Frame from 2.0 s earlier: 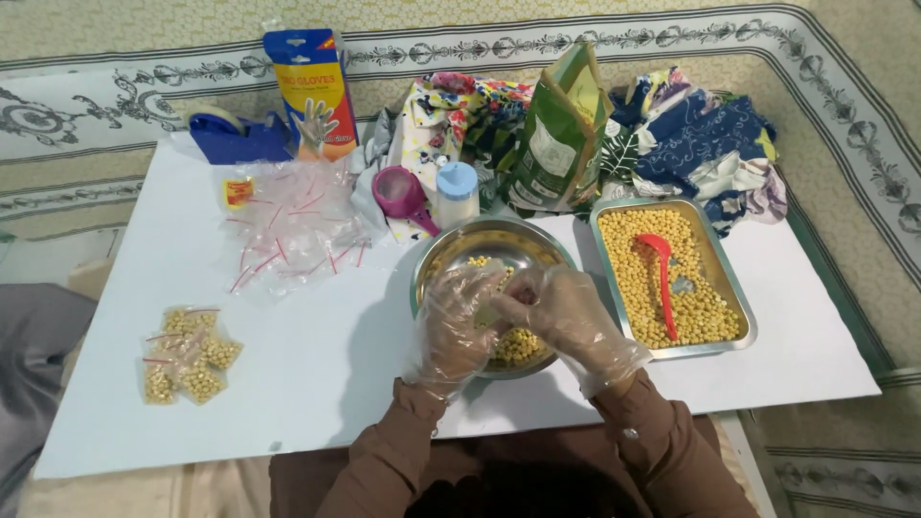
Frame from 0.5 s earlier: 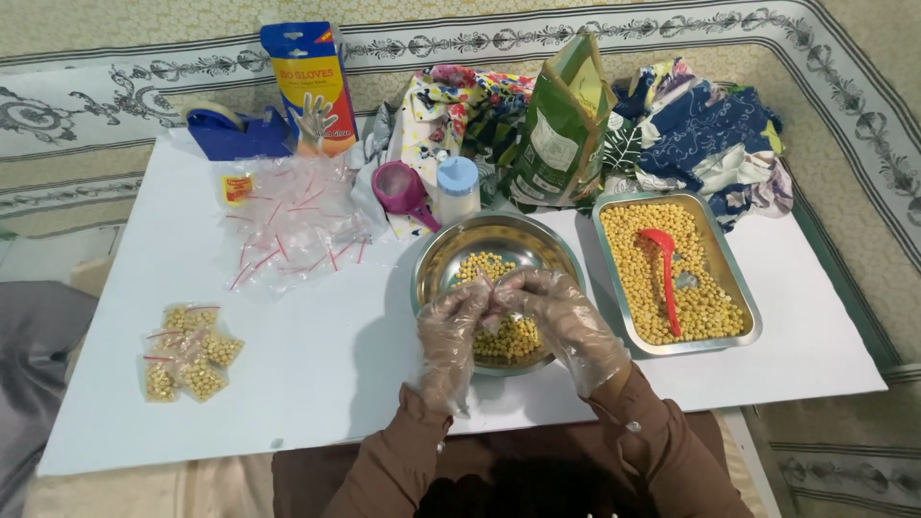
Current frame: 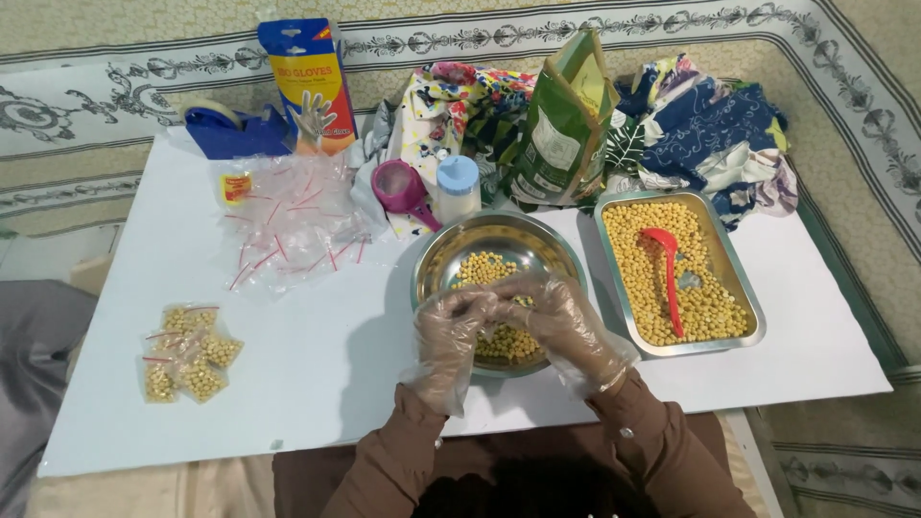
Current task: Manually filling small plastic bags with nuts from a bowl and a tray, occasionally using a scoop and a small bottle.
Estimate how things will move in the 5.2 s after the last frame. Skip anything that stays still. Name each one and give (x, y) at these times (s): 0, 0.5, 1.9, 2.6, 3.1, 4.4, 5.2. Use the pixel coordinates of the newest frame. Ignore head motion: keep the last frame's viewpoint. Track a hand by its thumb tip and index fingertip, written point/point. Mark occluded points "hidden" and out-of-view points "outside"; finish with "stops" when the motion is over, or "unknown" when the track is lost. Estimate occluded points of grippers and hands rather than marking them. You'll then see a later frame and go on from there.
small clear zip bag: (492, 307) (486, 297) (465, 290) (478, 291) (471, 286) (476, 291) (470, 276)
left hand: (491, 291)/(483, 290) (509, 309)/(488, 273) (509, 299)/(473, 260) (522, 293)/(496, 263) (507, 287)/(484, 258) (512, 292)/(496, 264) (502, 283)/(474, 250)
right hand: (482, 301)/(483, 292) (483, 284)/(494, 291) (502, 327)/(506, 319) (494, 282)/(483, 273) (515, 272)/(510, 268) (496, 283)/(484, 275) (483, 327)/(486, 298)

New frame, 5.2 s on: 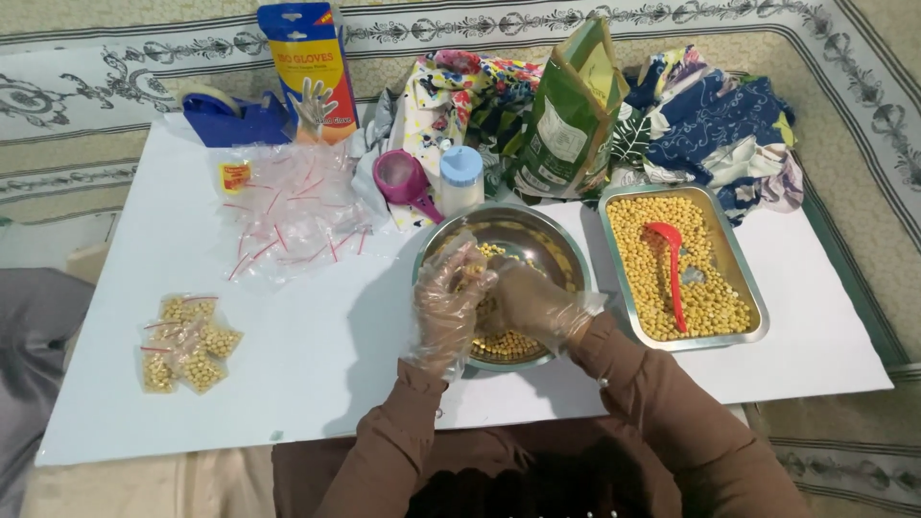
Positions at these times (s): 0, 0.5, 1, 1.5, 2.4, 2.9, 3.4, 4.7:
small clear zip bag: (469, 266) (471, 274) (477, 279) (483, 274) (476, 276) (481, 282) (481, 283) (492, 294)
left hand: (502, 274)/(474, 241) (505, 279)/(479, 245) (506, 272)/(492, 248) (501, 280)/(487, 254) (506, 283)/(486, 250) (501, 278)/(498, 270) (509, 289)/(493, 294) (518, 299)/(512, 283)
right hand: (482, 318)/(484, 290) (509, 291)/(502, 285) (494, 268)/(483, 262) (503, 256)/(492, 249) (515, 300)/(509, 291) (501, 272)/(489, 265) (497, 273)/(484, 265) (504, 269)/(493, 272)

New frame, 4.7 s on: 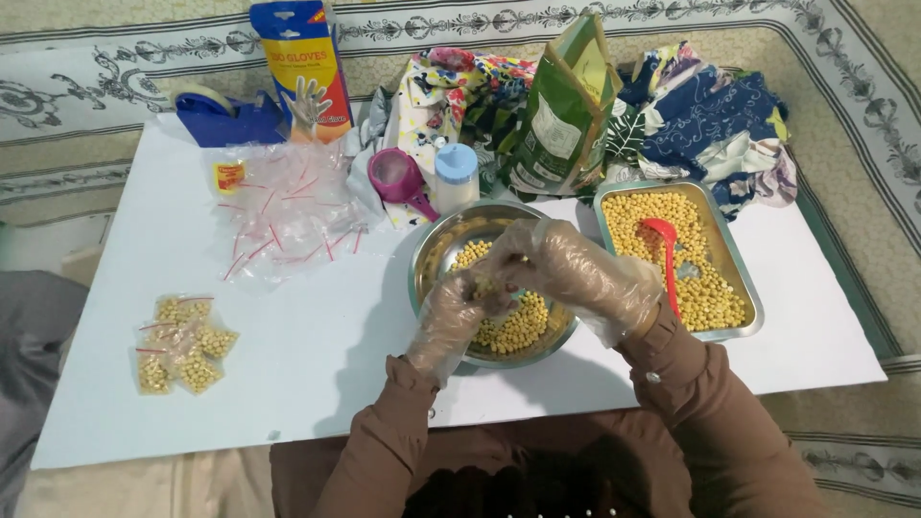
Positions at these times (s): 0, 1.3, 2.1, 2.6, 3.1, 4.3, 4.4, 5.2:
small clear zip bag: (491, 291) (473, 277) (292, 348) (138, 411) (156, 402) stops
left hand: (518, 296)/(511, 280) (461, 254)/(453, 256) (269, 329)/(279, 327) (100, 421)/(100, 405) (215, 408)/(149, 373) (314, 268)/(288, 231) (314, 259)/(295, 230) (328, 262)/(301, 237)
right hand: (503, 265)/(492, 268) (484, 241)/(482, 246) (286, 325)/(296, 328) (149, 392)/(151, 395) (125, 375)/(124, 349) (311, 247)/(324, 221) (316, 248)/(327, 218) (306, 242)/(316, 240)

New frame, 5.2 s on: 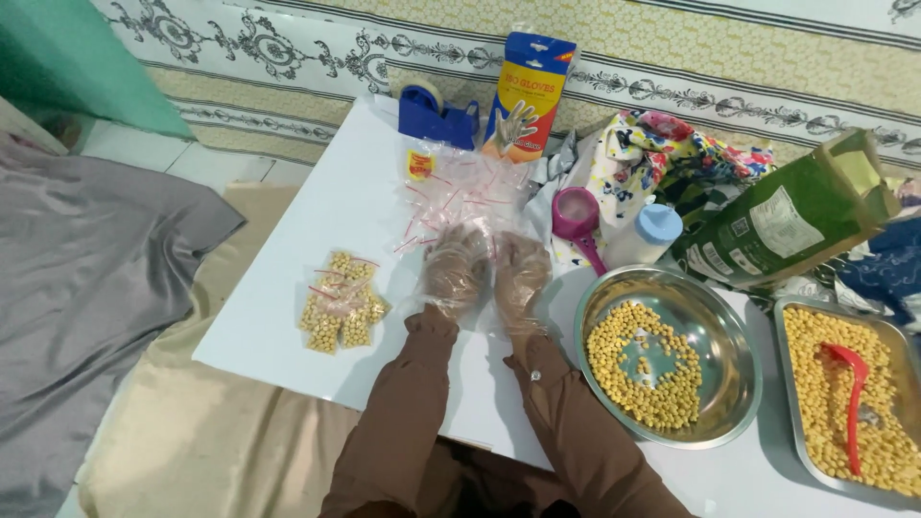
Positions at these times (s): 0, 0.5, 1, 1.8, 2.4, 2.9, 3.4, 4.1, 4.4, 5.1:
small clear zip bag: (489, 245) (528, 261) (642, 293) (718, 339) (691, 349) (683, 336) (684, 347) (675, 348) (661, 330) (646, 321)
left hand: (492, 260)/(474, 230) (454, 249)/(450, 250) (660, 337)/(626, 250) (721, 367)/(719, 306) (698, 374)/(713, 325) (665, 337)/(675, 308) (705, 379)/(704, 325) (695, 355)/(680, 320) (677, 348)/(661, 301) (663, 345)/(643, 289)
right hand: (491, 237)/(500, 238) (520, 254)/(521, 242) (679, 286)/(673, 279) (747, 336)/(730, 310) (706, 340)/(690, 334) (707, 334)/(706, 327) (700, 347)/(695, 330) (672, 347)/(682, 328) (688, 333)/(690, 313) (654, 389)/(632, 377)

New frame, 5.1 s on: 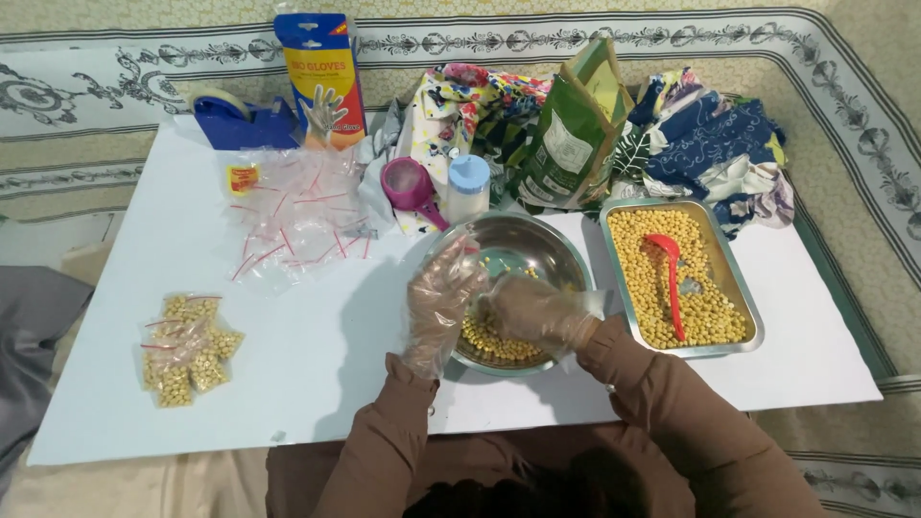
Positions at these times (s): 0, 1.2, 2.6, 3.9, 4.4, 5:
small clear zip bag: (466, 265) (484, 276) (467, 267) (478, 277) (462, 262) (474, 271)
left hand: (484, 282)/(458, 236) (511, 289)/(499, 253) (510, 275)/(483, 236) (509, 285)/(492, 252) (490, 266)/(473, 245) (503, 273)/(488, 251)
right hand: (497, 323)/(479, 319) (507, 274)/(496, 267) (484, 335)/(492, 328) (506, 265)/(488, 256) (508, 356)/(522, 309) (527, 285)/(518, 272)

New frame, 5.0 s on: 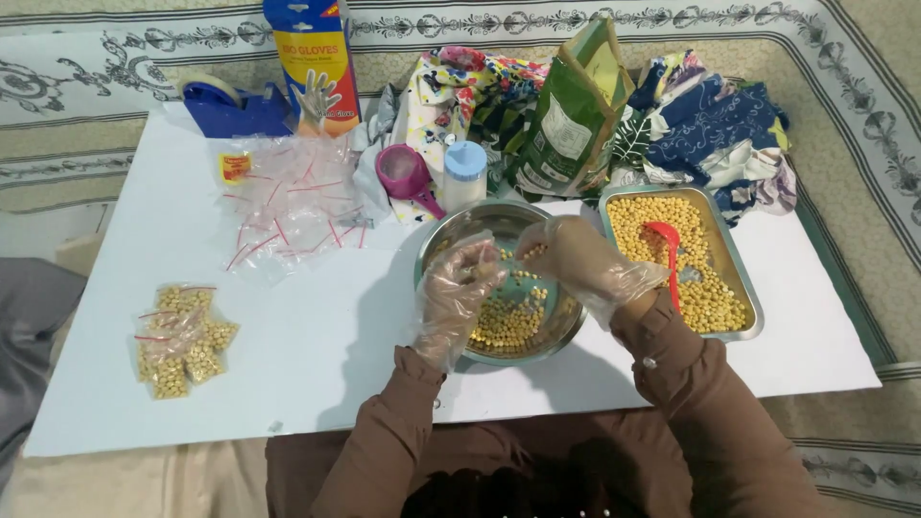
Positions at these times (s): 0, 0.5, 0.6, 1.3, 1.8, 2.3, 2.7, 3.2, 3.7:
left hand: (503, 260)/(488, 238) (513, 278)/(493, 249) (512, 277)/(492, 249) (515, 273)/(491, 247) (515, 272)/(489, 231) (505, 272)/(486, 252) (506, 278)/(485, 256) (511, 276)/(492, 237) (499, 265)/(497, 258)
right hand: (527, 271)/(518, 259) (505, 262)/(490, 250) (505, 263)/(488, 250) (498, 261)/(483, 253) (499, 267)/(492, 269) (502, 249)/(491, 256) (498, 265)/(486, 263) (500, 266)/(498, 265) (513, 261)/(499, 244)

